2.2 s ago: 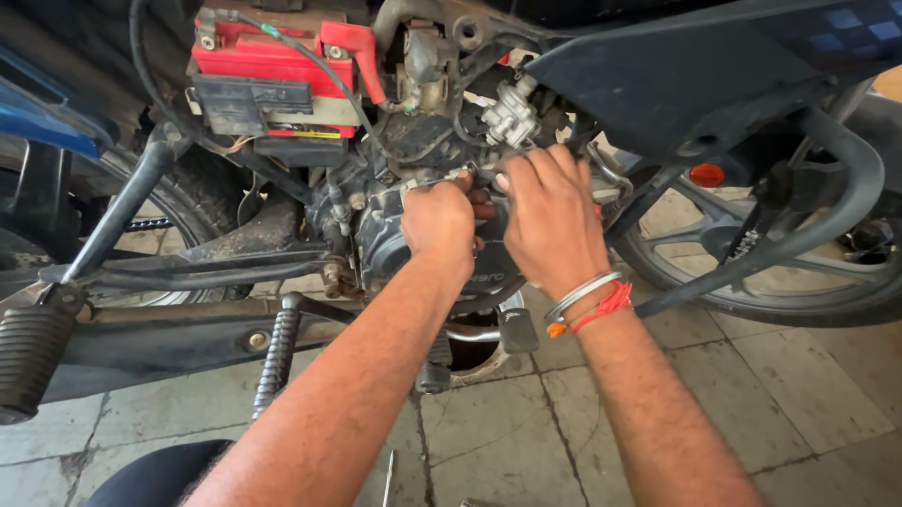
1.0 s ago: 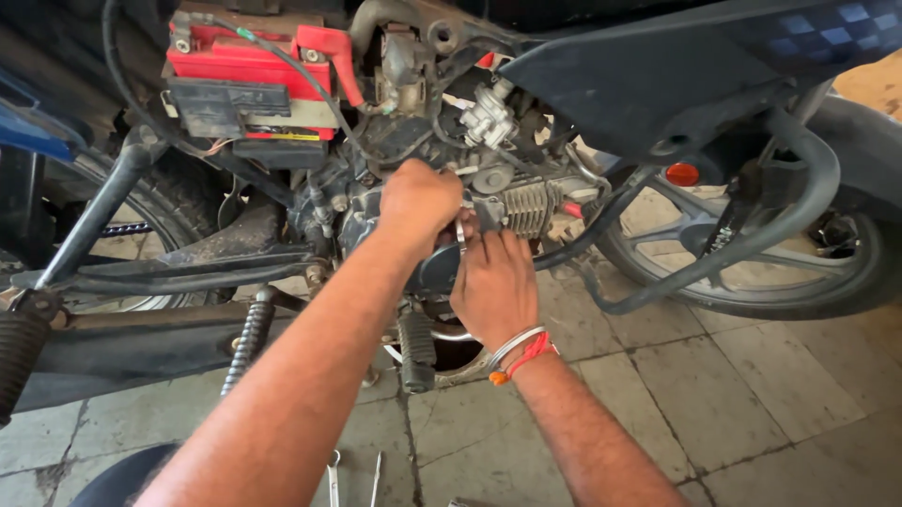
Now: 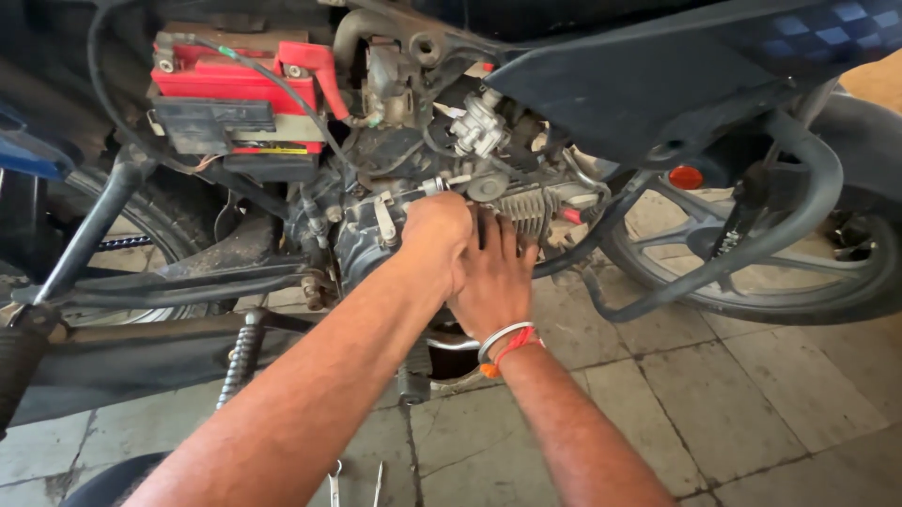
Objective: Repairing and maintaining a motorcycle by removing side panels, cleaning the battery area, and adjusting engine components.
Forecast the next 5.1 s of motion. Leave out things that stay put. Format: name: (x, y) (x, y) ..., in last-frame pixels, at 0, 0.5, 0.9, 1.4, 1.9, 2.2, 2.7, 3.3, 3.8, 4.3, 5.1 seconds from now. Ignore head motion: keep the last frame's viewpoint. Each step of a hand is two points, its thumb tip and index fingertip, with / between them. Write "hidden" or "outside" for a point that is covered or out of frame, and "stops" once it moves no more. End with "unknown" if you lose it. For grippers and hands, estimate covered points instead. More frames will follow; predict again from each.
large open-end spanner: (453, 202) (434, 157) (437, 180) (441, 202) (440, 205) (446, 199) (436, 191) (437, 194) (435, 194) (433, 195) (441, 188)
small combination spanner: hidden (476, 208) (483, 202) hidden hidden hidden (444, 205) (463, 248) (465, 250) (474, 236) (484, 238)
left hand: (429, 164)/(438, 176) (442, 176)/(450, 189) (443, 203)/(454, 220) (444, 211)/(448, 227) (443, 206)/(449, 221) (455, 199)/(453, 214) (439, 190)/(456, 207) (456, 183)/(458, 211) (457, 186)/(436, 213) (455, 193)/(442, 215) (454, 202)/(444, 209)
right hand: (447, 263)/(468, 210) (482, 237)/(487, 214) (493, 220)/(502, 220) (459, 174)/(479, 184) (441, 170)/(461, 169) (441, 185)/(462, 190) (450, 209)/(460, 211) (467, 219)/(460, 236) (467, 222)/(460, 232) (486, 234)/(473, 222) (488, 236)/(481, 233)

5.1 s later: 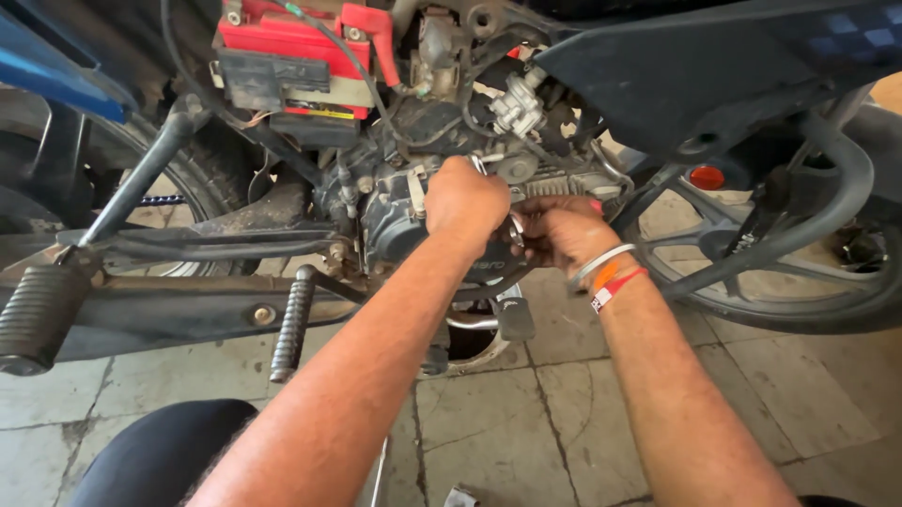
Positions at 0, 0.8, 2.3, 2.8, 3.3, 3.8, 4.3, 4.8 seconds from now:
large open-end spanner: (476, 168) hidden (426, 162) (425, 164) (426, 163) (428, 160) stops
small combination spanner: (513, 221) (531, 215) hidden hidden hidden hidden hidden (423, 436)
left hand: (489, 182)/(477, 188) (555, 229)/(558, 259) (441, 168)/(423, 173) (440, 169)/(421, 175) (440, 169)/(422, 176) (439, 167)/(418, 175) (441, 166)/(417, 174) (444, 161)/(419, 172)
right hand: (518, 219)/(510, 216) (553, 230)/(550, 240) (474, 101)/(490, 128) (475, 105)/(497, 128) (478, 141)/(500, 152) (550, 330)/(567, 325) (458, 352)/(461, 361) (493, 199)/(484, 212)

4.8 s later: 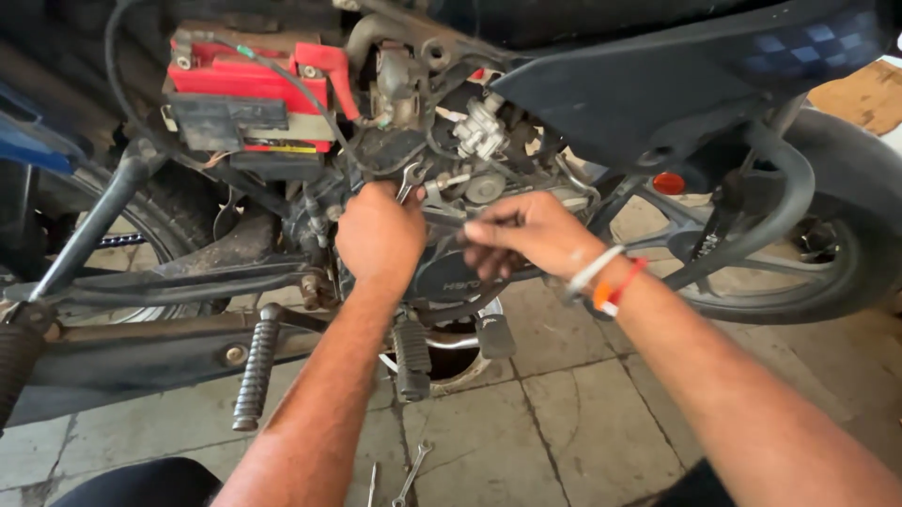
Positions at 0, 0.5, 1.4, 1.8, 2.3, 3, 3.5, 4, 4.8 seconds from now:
right hand: (472, 228)/(464, 240) (443, 172)/(446, 200) (445, 182)/(441, 198) (441, 187)/(440, 200) (447, 190)/(445, 198) (452, 193)/(447, 200) (445, 183)/(443, 201) (452, 183)/(447, 198) (448, 182)/(454, 198)

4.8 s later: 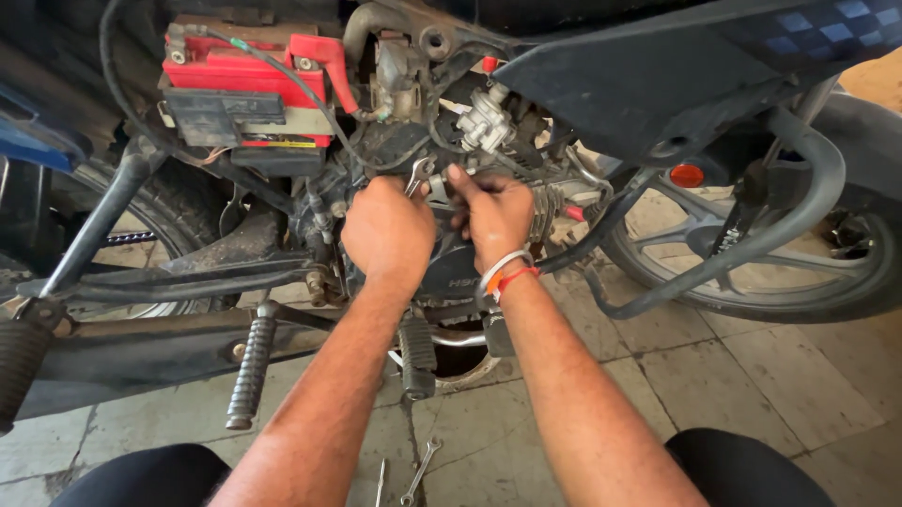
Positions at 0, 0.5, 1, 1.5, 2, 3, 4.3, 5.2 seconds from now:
large open-end spanner: (417, 179) (416, 178) (413, 179) (363, 220) (344, 216) (346, 199) (332, 202) (334, 204)
left hand: (424, 188)/(404, 201) (425, 187)/(404, 201) (424, 185)/(403, 199) (379, 205)/(367, 206) (377, 197)/(374, 201) (396, 191)/(388, 204) (387, 194)/(378, 210) (395, 194)/(378, 204)
right hand: (452, 172)/(459, 189) (457, 179)/(485, 177) (458, 183)/(487, 174) (472, 149)/(479, 169) (457, 161)/(466, 184) (410, 197)/(417, 186) stops

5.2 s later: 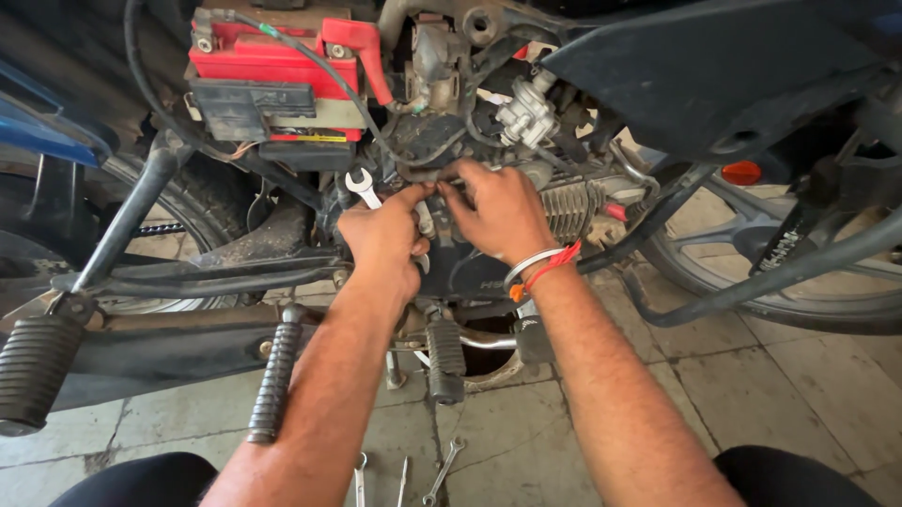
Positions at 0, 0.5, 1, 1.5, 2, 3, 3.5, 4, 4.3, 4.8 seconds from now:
large open-end spanner: (366, 193) (341, 210) hidden hidden hidden (462, 498) stops
red spark plug cap: (616, 211) (616, 211) (616, 211) (616, 211) (617, 203) (617, 202) (626, 207) (633, 199) (639, 203) (630, 200)
metal clutch lever arm: (424, 215) (407, 221) (405, 213) stops
left hand: (427, 184)/(410, 194) (383, 199)/(367, 201) (559, 384)/(530, 370) (439, 485)/(428, 492) (456, 494)/(455, 484) (543, 389)/(536, 374) (531, 363)/(523, 356) (541, 371)/(504, 369) (536, 380)/(490, 371) (526, 383)/(494, 370)
right hand: (444, 189)/(446, 176) (436, 185)/(444, 174) (574, 210)/(585, 210) (639, 257)/(635, 257) (632, 188)/(629, 213) (628, 187)/(639, 214) (635, 191)/(635, 207) (640, 190)/(644, 199) (648, 197)/(658, 211) (632, 202)/(642, 193)

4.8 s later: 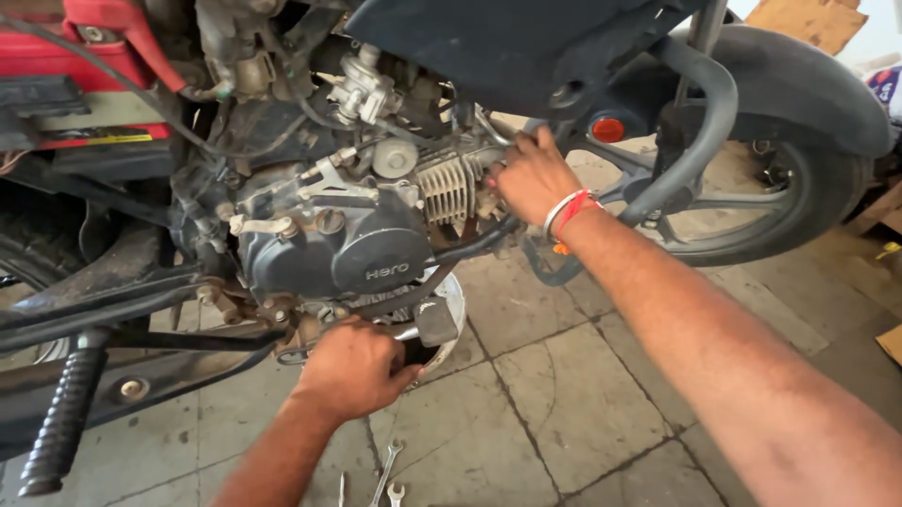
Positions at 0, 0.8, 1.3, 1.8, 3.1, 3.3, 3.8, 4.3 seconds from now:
red spark plug cap: (492, 180) (486, 180) (497, 180) hidden hidden hidden (552, 201) (552, 201)
left hand: (419, 375)/(389, 369) (410, 377)/(383, 373) (496, 226)/(488, 249) (501, 179)/(506, 183) (517, 223)/(519, 230) (478, 208)/(478, 226) (418, 331)/(423, 306) (421, 333)/(424, 298)
right hand: (496, 182)/(505, 172) (506, 195)/(517, 192) (515, 183)/(520, 180) (520, 188)/(529, 191) (540, 194)/(545, 181) (531, 189)/(537, 177) (486, 499)/(485, 467) outside

